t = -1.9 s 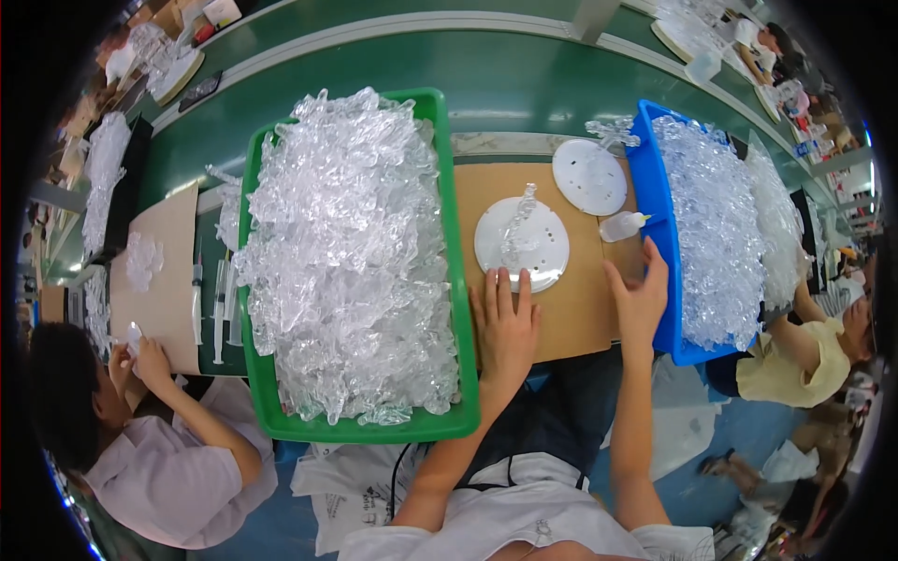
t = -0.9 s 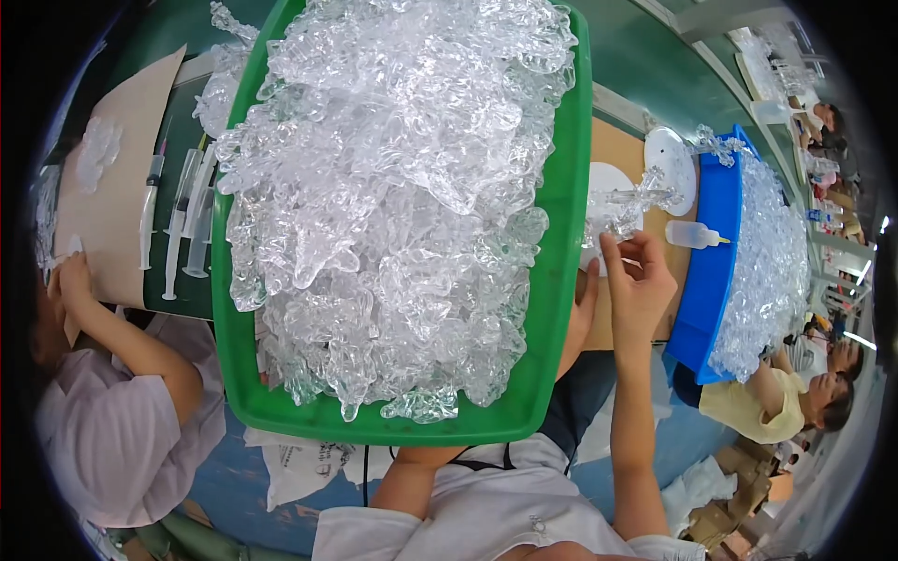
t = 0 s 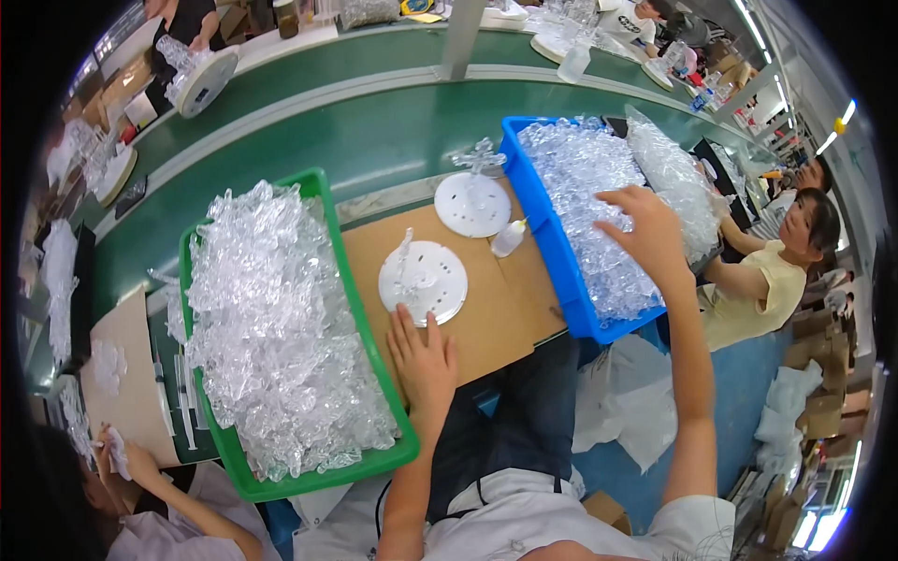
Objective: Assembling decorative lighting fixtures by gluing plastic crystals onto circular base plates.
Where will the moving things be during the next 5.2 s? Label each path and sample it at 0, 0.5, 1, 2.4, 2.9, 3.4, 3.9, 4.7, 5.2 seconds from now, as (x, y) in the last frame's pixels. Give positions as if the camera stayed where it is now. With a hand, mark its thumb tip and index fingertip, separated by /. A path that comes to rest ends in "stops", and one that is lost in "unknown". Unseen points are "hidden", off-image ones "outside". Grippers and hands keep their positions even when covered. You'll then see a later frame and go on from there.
white round base plate with clear cross: (422, 282) (422, 282) (422, 282) (422, 282) (422, 282) (435, 276) (441, 273) (451, 265) (450, 265)
small glue bottle with yellow nozzle: (508, 238) (508, 238) (508, 238) (513, 234) (494, 331) (498, 320) (501, 325) (514, 329) (498, 325)
clear plastic crystal piece: (418, 300) (418, 300) (418, 300) (418, 300) (418, 300) (427, 289) (435, 284) (452, 275) (454, 275)
clear plastic crystal piece: hidden (595, 207) (459, 294) (449, 292) (449, 292) (457, 284) (463, 279) (476, 266) (474, 269)
left hand: (451, 338)/(429, 313) (447, 339)/(426, 314) (453, 341)/(431, 314) (446, 344)/(430, 308) (441, 343)/(425, 308) (455, 335)/(438, 301) stops
right hand: (600, 221)/(600, 199) (593, 220)/(590, 201) (464, 300)/(460, 280) (497, 252)/(519, 235) (488, 350)/(496, 326) (488, 337)/(499, 317) (491, 343)/(501, 324) (503, 345)/(511, 324) (490, 342)/(500, 322)

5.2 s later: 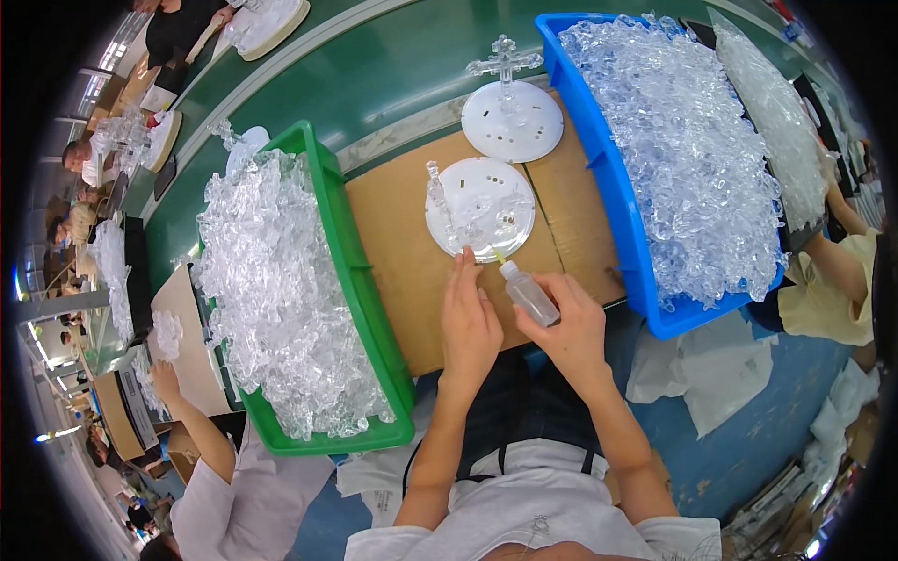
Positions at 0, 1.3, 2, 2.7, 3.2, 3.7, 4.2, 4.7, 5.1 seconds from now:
small glue bottle with yellow nozzle: (529, 295) (520, 303) (513, 301) (516, 302) (511, 301) (512, 303) (510, 304) (535, 275) (563, 212)
left hand: (479, 295)/(472, 254) (483, 250)/(481, 217) (467, 238)/(464, 224) (465, 238)/(465, 206) (464, 236)/(465, 203) (468, 237)/(469, 203) (464, 233)/(467, 201) (466, 248)/(472, 212) (447, 206)/(406, 191)
right hand: (525, 306)/(539, 283) (517, 315)/(529, 289) (513, 314)/(526, 291) (513, 314)/(528, 292) (509, 312)/(523, 292) (510, 313)/(524, 293) (510, 315)/(523, 293) (531, 292)/(552, 260) (547, 230)/(584, 198)

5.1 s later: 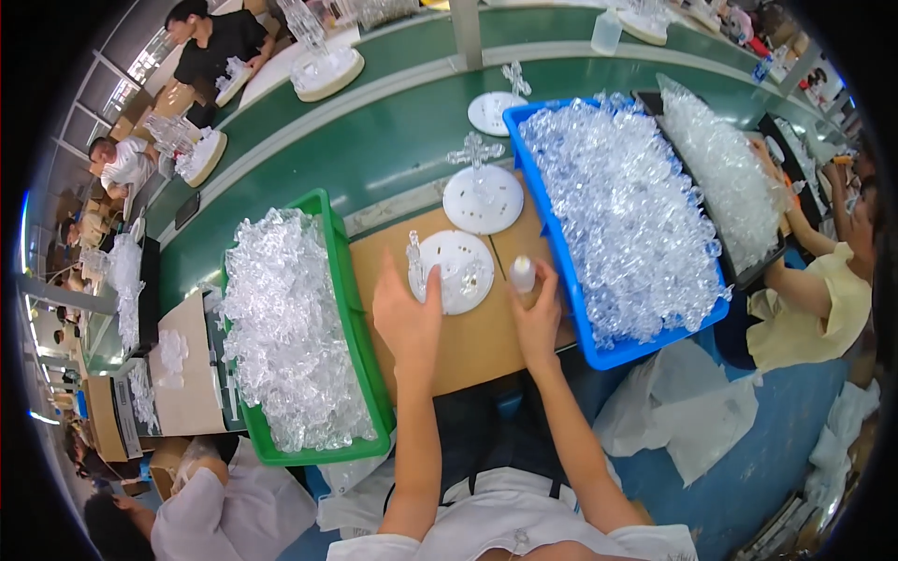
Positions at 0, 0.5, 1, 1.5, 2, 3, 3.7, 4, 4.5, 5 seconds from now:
white round base plate with clear cross: (452, 271) (431, 259) (392, 155) (399, 124) (493, 105) stops
white round base plate with clear cross: (483, 196) (483, 196) (483, 196) (483, 196) (483, 196) (483, 196) (483, 196) (483, 196) (423, 276) (451, 298)
white round base plate with clear cross: (497, 112) (497, 112) (497, 112) (497, 112) (497, 112) (597, 13) (469, 193) (481, 196) stops
small glue bottle with yellow nozzle: (522, 275) (520, 331) (511, 275) (513, 253) stops
clear plastic crystal piece: hidden hidden hidden hidden hidden hidden (280, 219) (282, 234) (492, 285) (479, 304)
left hand: (423, 267)/(393, 255) (403, 239)/(392, 243) (365, 139)/(358, 137) (390, 106)/(383, 100) (390, 98)/(369, 76) (235, 237)/(232, 214) (298, 236)/(286, 220) (297, 255)/(265, 219) (455, 327)/(417, 305) (474, 360)/(463, 332)
right hand: (508, 290)/(539, 262) (557, 350)/(553, 306) (513, 293)/(516, 257) (511, 258)/(527, 198) (523, 228)/(534, 156) outside (415, 251)/(383, 220) (413, 305)/(391, 261) (486, 287)/(484, 281) (471, 305)/(476, 301)

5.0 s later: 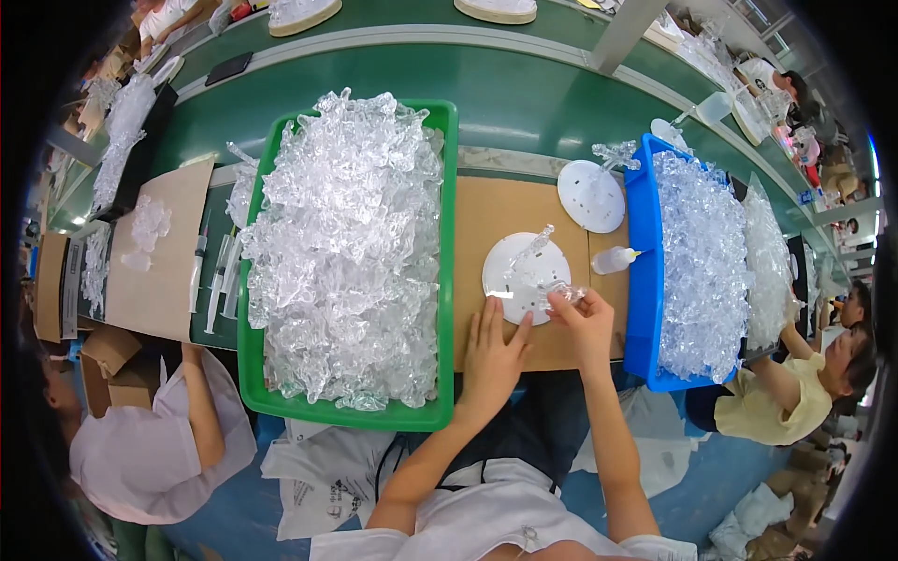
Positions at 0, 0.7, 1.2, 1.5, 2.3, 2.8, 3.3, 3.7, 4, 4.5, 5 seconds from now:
clear plastic crystal piece: (561, 295) (523, 290) (537, 290) (546, 290) (531, 288) (516, 292) stops
clear plastic crystal piece: hidden hidden hidden hidden hidden hidden (700, 307) (578, 329) (544, 307) (544, 301) (532, 301)
right hand: (557, 293)/(556, 290) (510, 297)/(531, 293) (526, 296)/(538, 295) (546, 290)/(550, 293) (518, 295)/(543, 299) (616, 330)/(626, 308) (705, 322)/(709, 304) (583, 342)/(589, 313) (550, 322)/(542, 301) (553, 319)/(539, 302) (594, 279)/(620, 269)

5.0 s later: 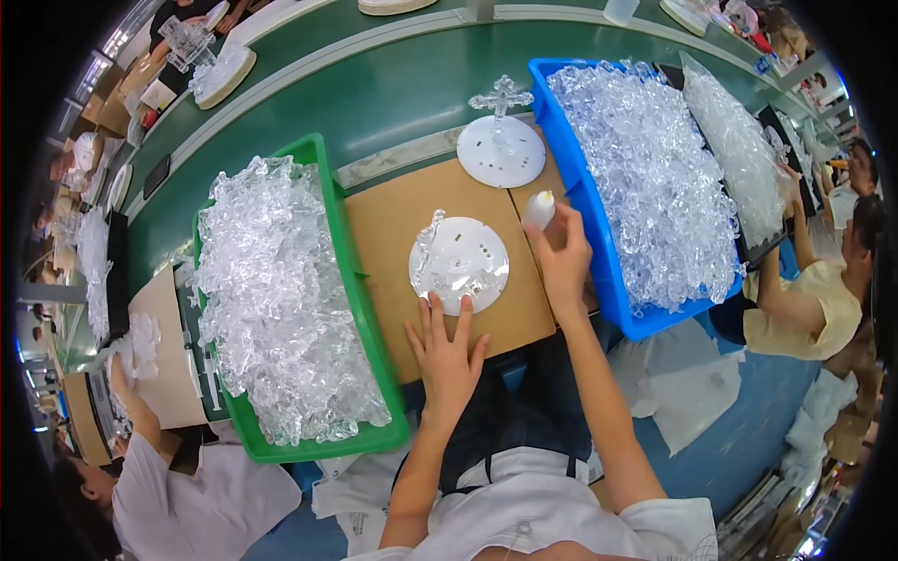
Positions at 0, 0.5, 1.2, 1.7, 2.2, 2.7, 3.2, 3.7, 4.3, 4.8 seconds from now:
white round base plate with clear cross: (459, 264) (457, 263) (454, 261) (468, 252) (475, 248) stops
small glue bottle with yellow nozzle: (540, 212) (531, 322) (518, 334) (531, 324) (538, 325) (528, 324) (527, 326) (525, 328) (514, 329) (513, 330)
clear plastic crystal piece: (445, 279) (443, 278) (440, 277) (458, 267) (465, 266) (468, 267) stops
clear plastic crystal piece: (477, 282) (476, 279) (474, 276) (491, 261) (499, 258) (502, 255) stops
right hand: (533, 236)/(559, 213) (522, 334)/(535, 312) (508, 348)/(519, 326) (521, 336)/(533, 318) (528, 337)/(539, 316) (518, 334)/(531, 317) unknown

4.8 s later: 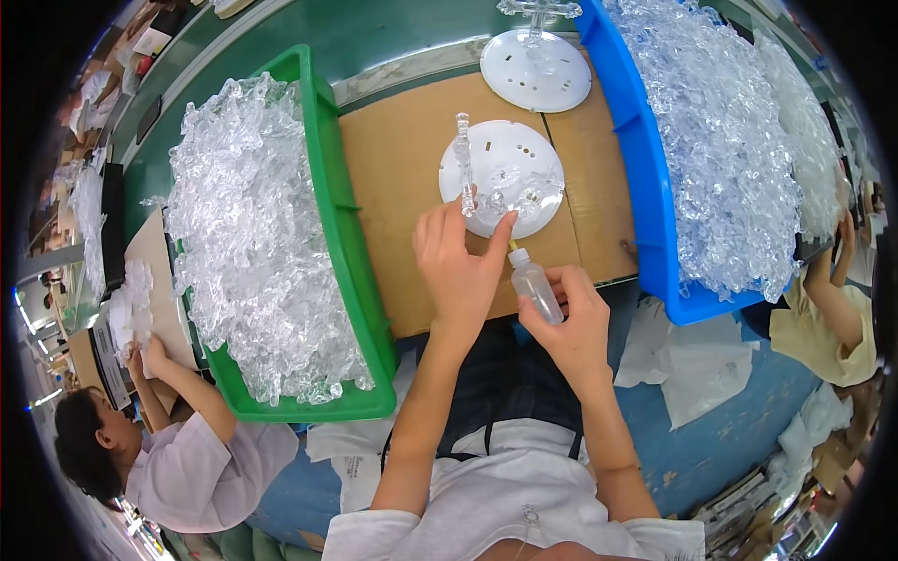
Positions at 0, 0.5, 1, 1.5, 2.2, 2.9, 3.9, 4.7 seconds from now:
white round base plate with clear cross: (501, 178) (501, 178) (501, 178) (501, 178) (501, 178) (501, 178) (502, 177) (421, 9)
small glue bottle with yellow nozzle: (536, 288) (529, 289) (523, 291) (535, 292) (545, 296) (547, 302) (613, 180) (587, 186)
right hand: (527, 299)/(544, 280) (523, 300)/(540, 279) (516, 302)/(534, 282) (516, 300)/(534, 280) (530, 301)/(543, 283) (527, 306)/(543, 286) (594, 191)/(634, 172) (619, 333)/(643, 305)

